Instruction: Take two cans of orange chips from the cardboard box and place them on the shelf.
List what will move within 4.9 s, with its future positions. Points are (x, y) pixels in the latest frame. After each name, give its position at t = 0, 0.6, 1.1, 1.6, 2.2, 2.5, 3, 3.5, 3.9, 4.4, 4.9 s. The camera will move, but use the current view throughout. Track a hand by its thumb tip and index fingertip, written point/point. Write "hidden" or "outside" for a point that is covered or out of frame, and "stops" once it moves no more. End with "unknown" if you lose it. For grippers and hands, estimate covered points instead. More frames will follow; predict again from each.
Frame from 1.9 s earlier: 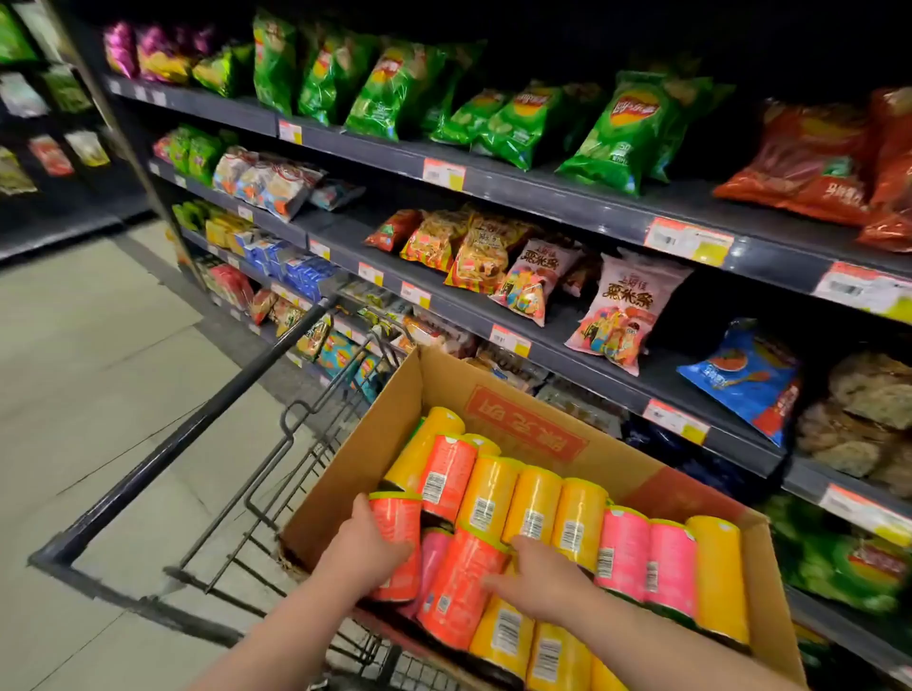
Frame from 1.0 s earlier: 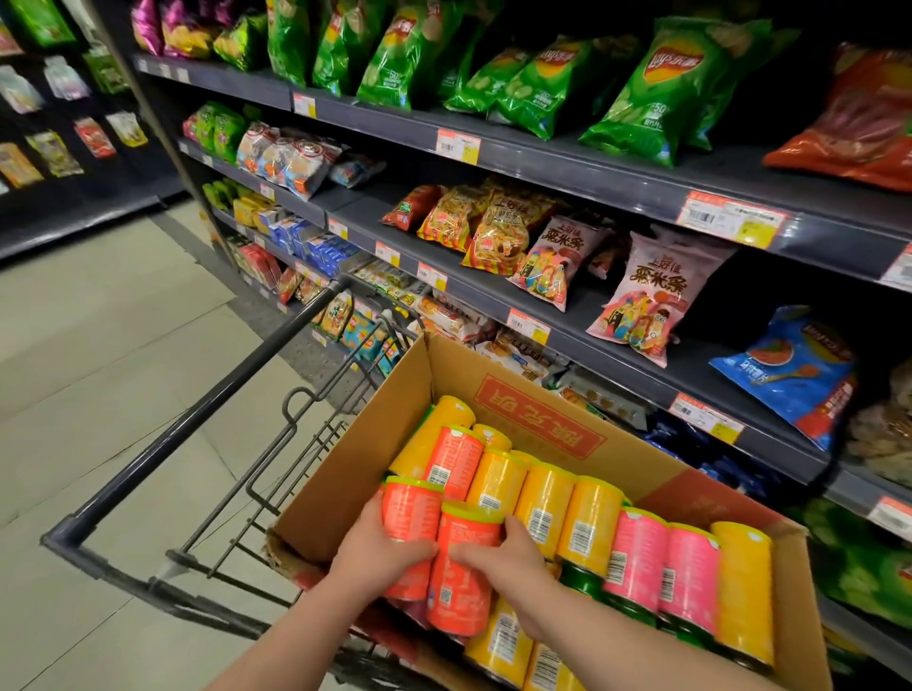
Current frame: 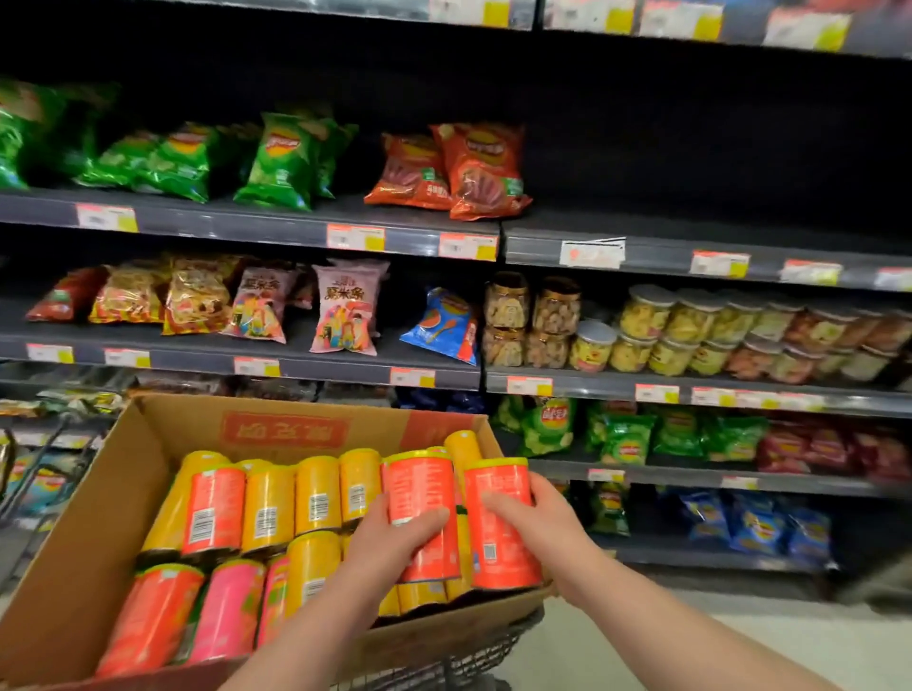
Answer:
orange chip can with yellow lid: (423, 516) (798, 523) outside outside outside outside outside outside outside outside outside
orange chip can with yellow lid: (502, 523) (879, 560) outside outside outside outside outside outside outside outside outside
left hand: (458, 511)/(427, 490) (829, 533)/(762, 499) outside outside outside outside outside outside outside outside outside
right hand: (478, 492)/(492, 476) (841, 516)/(850, 506) outside outside outside outside outside outside outside outside outside

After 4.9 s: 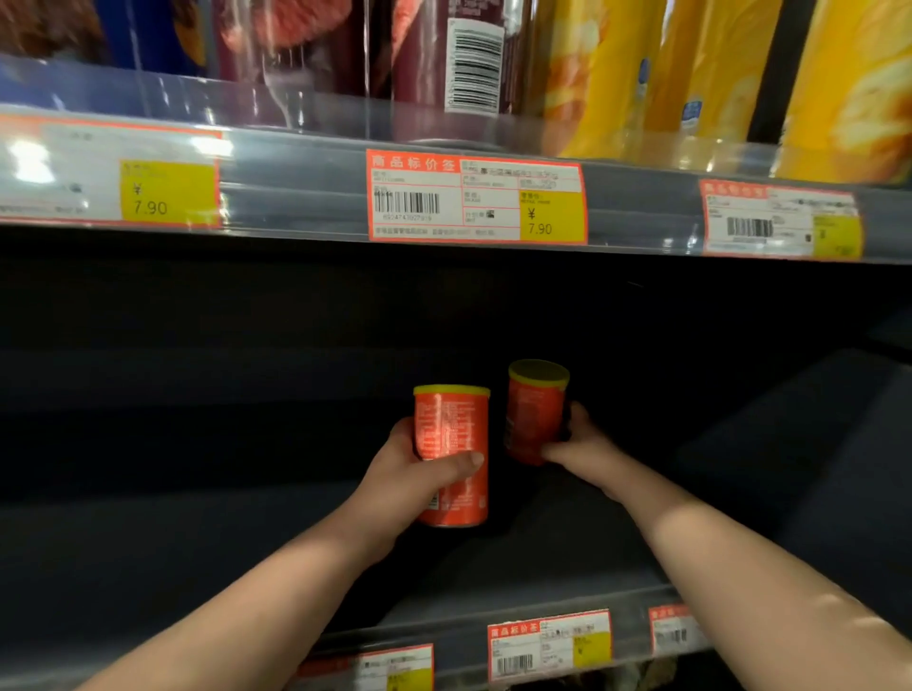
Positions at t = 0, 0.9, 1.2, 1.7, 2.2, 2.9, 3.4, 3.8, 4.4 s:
orange chip can with yellow lid: (452, 454) (540, 456) (592, 428) (585, 414) (579, 405) (581, 411) (581, 411) (581, 411) hidden
orange chip can with yellow lid: (534, 412) (530, 393) (528, 411) (528, 408) (525, 402) (524, 408) (524, 408) (524, 408) hidden
left hand: (479, 453)/(449, 417) (563, 459)/(531, 412) (525, 444)/(486, 400) (553, 442)/(508, 396) (540, 429)/(501, 393) (524, 498)/(505, 476) (467, 652)/(449, 597) outside unknown
right hand: (531, 455)/(559, 405) (532, 493)/(540, 429) (569, 457)/(599, 412) (562, 439)/(606, 400) (567, 432)/(591, 400) (547, 486)/(547, 456) (460, 643)/(446, 598) outside unknown

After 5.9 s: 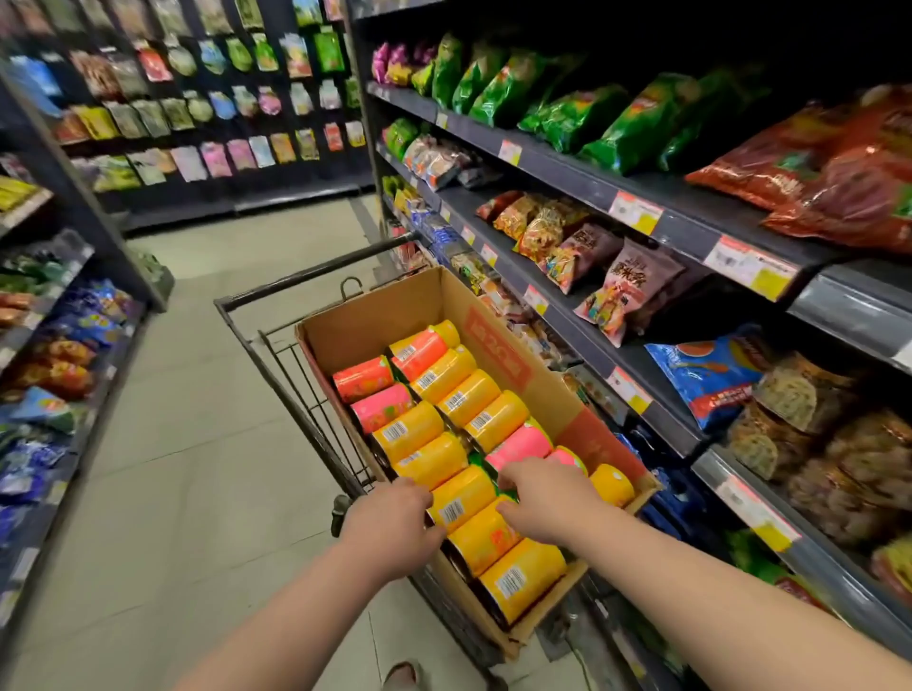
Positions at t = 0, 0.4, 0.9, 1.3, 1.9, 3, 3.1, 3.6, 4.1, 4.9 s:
orange chip can with yellow lid: (363, 379) (363, 379) (363, 379) (371, 374) (377, 374) (522, 430) (548, 474) outside hidden hidden
orange chip can with yellow lid: (419, 353) (419, 353) (419, 353) (419, 350) (429, 344) (596, 469) (632, 531) outside hidden hidden
left hand: (446, 522)/(431, 506) (410, 399)/(401, 390) (382, 368)/(376, 357) (379, 381)/(373, 361) (386, 378)/(373, 362) (544, 450)/(539, 431) (569, 502)/(570, 479) outside unknown
right hand: (498, 496)/(497, 474) (448, 397)/(452, 390) (420, 361)/(432, 359) (406, 344)/(430, 356) (416, 332)/(447, 338) (576, 447)/(614, 464) (612, 500)/(653, 520) outside unknown

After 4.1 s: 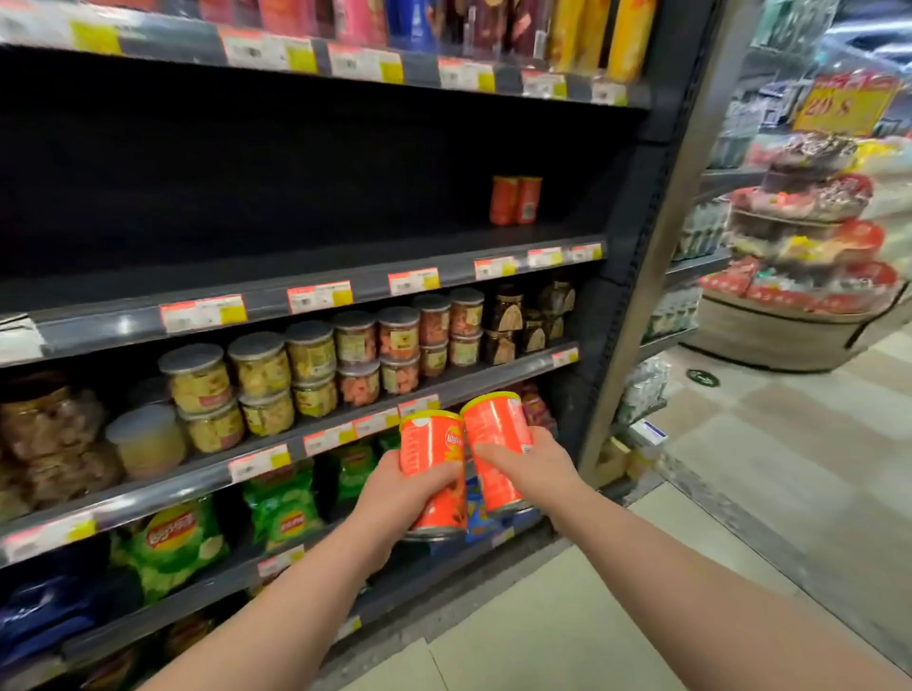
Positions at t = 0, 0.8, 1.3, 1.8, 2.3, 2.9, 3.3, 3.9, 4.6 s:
orange chip can with yellow lid: (433, 474) (496, 295) (514, 231) (527, 202) (531, 197) (534, 202) (536, 202) (529, 201) (526, 201)
orange chip can with yellow lid: (502, 453) (549, 285) (552, 219) (556, 209) (544, 207) (548, 205) stops
left hand: (460, 458)/(427, 449) (516, 290)/(492, 287) (525, 229)/(503, 228) (531, 203)/(508, 201) (529, 203)/(513, 196) (535, 207)/(512, 201) (537, 210)/(515, 199) (530, 219)/(502, 206) (528, 223)/(500, 211)
right hand: (475, 442)/(508, 434) (533, 277)/(553, 281) (540, 212)/(554, 217) (540, 213)/(559, 204) (534, 223)/(544, 207) stops

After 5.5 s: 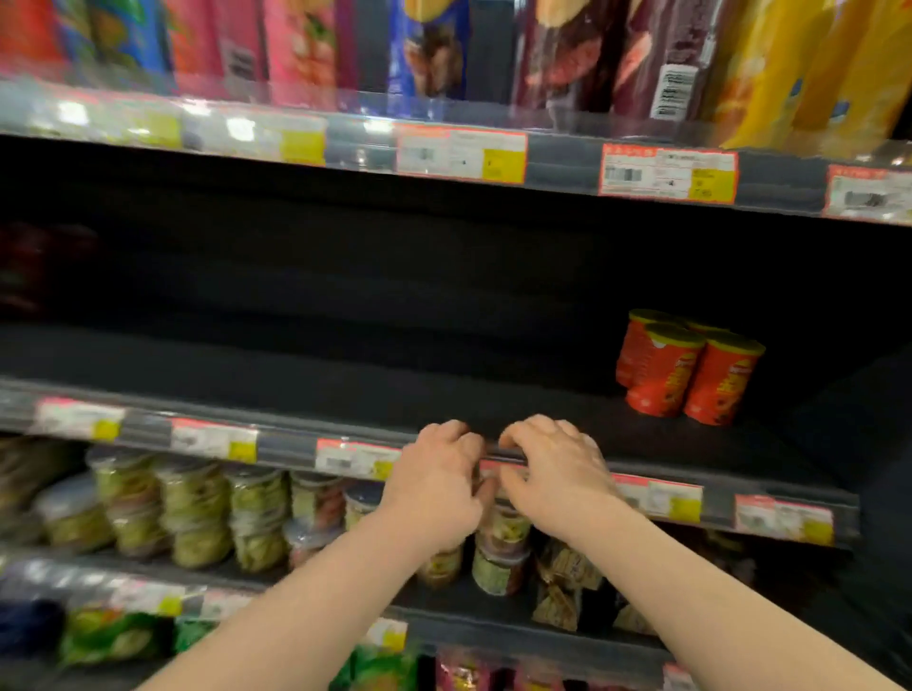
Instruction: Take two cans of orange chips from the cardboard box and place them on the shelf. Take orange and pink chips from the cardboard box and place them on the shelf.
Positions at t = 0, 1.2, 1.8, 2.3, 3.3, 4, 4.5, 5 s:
left hand: (498, 464)/(486, 433) outside outside outside outside outside outside outside
right hand: (494, 450)/(491, 425) outside outside outside outside outside outside outside

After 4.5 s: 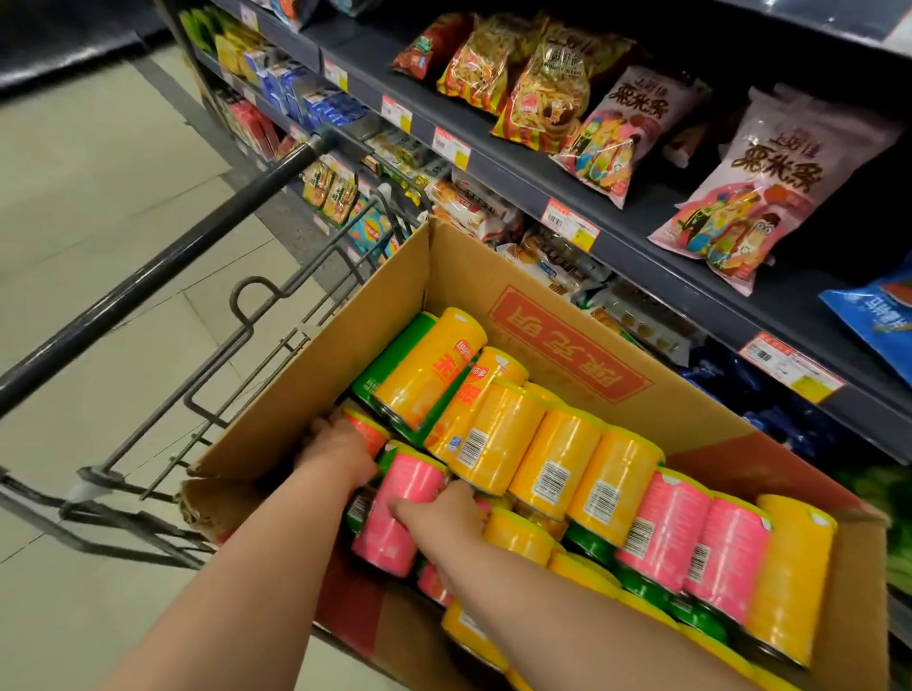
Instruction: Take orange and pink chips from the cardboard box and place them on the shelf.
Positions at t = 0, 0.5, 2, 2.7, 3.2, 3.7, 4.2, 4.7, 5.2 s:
orange chip can with yellow lid: (356, 439) (358, 464) outside hidden hidden hidden hidden hidden hidden
pink chip can with yellow lid: (400, 511) (401, 518) outside hidden hidden hidden hidden hidden hidden
left hand: (378, 469)/(333, 417) (384, 460)/(346, 425) outside unknown
right hand: (387, 501)/(437, 489) (377, 503)/(416, 492) outside unknown

